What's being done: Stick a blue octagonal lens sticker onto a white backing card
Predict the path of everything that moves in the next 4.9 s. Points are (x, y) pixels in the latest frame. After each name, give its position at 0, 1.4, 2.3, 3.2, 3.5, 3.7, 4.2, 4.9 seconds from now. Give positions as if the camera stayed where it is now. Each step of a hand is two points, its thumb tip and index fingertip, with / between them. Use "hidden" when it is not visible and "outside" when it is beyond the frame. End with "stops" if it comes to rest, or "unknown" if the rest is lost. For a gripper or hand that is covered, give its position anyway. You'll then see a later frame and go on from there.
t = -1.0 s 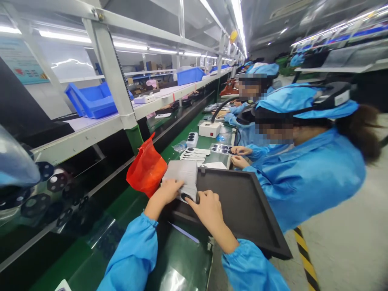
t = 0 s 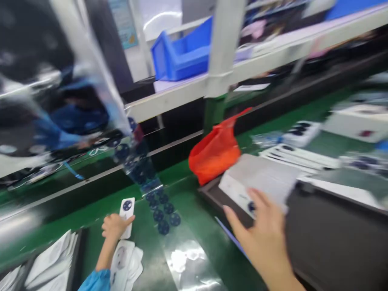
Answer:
white card with blue lens sticker attached: (242, 198) (239, 201) (255, 211) stops
small stack of white backing cards: (126, 218) (132, 267) (140, 272) (140, 272) (140, 272) (140, 272) (140, 272) (141, 276)
blue octagonal lens sticker: hidden (164, 228) (164, 223) outside (201, 286) (193, 284) outside (145, 244)
left hand: (127, 215)/(119, 215) (145, 269)/(128, 256) outside/(183, 274) outside/(174, 256) outside/(186, 268) outside/(189, 278) outside/(207, 290) outside/(147, 280)
right hand: (231, 208)/(253, 189) (238, 206)/(246, 200) (164, 229)/(161, 222) outside outside/(191, 286) outside/(190, 280) outside (145, 250)/(149, 232)

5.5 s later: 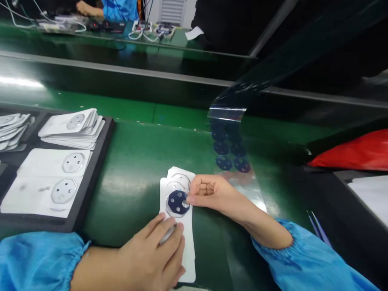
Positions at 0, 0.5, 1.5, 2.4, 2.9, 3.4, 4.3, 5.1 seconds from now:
left hand: (184, 266)/(185, 241) (184, 290)/(184, 247) outside/(184, 244) stops

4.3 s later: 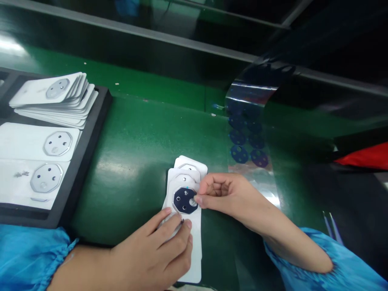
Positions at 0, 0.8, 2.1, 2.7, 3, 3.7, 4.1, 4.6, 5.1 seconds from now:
left hand: outside/(192, 241) outside/(191, 241) outside/(192, 241) outside/(191, 240) outside/(190, 241) (184, 258)/(185, 240) (171, 211)/(177, 201) (171, 213)/(177, 200) (171, 216)/(177, 200)
right hand: (192, 206)/(201, 199) (194, 209)/(201, 198) (193, 209)/(200, 199) (192, 209)/(200, 198) (193, 208)/(201, 199) (200, 202)/(202, 198) (203, 199)/(204, 197) (201, 199)/(203, 199) (197, 200)/(202, 198)

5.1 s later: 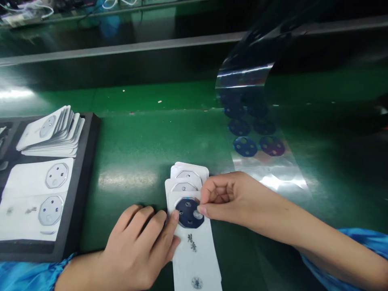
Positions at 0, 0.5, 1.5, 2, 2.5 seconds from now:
left hand: (173, 235)/(178, 216) (174, 234)/(178, 215) (167, 234)/(176, 215) (167, 230)/(178, 225) (164, 231)/(180, 224)
right hand: (197, 213)/(205, 210) (199, 212)/(206, 210) (201, 211)/(209, 215) (203, 203)/(211, 214) (196, 205)/(214, 218)

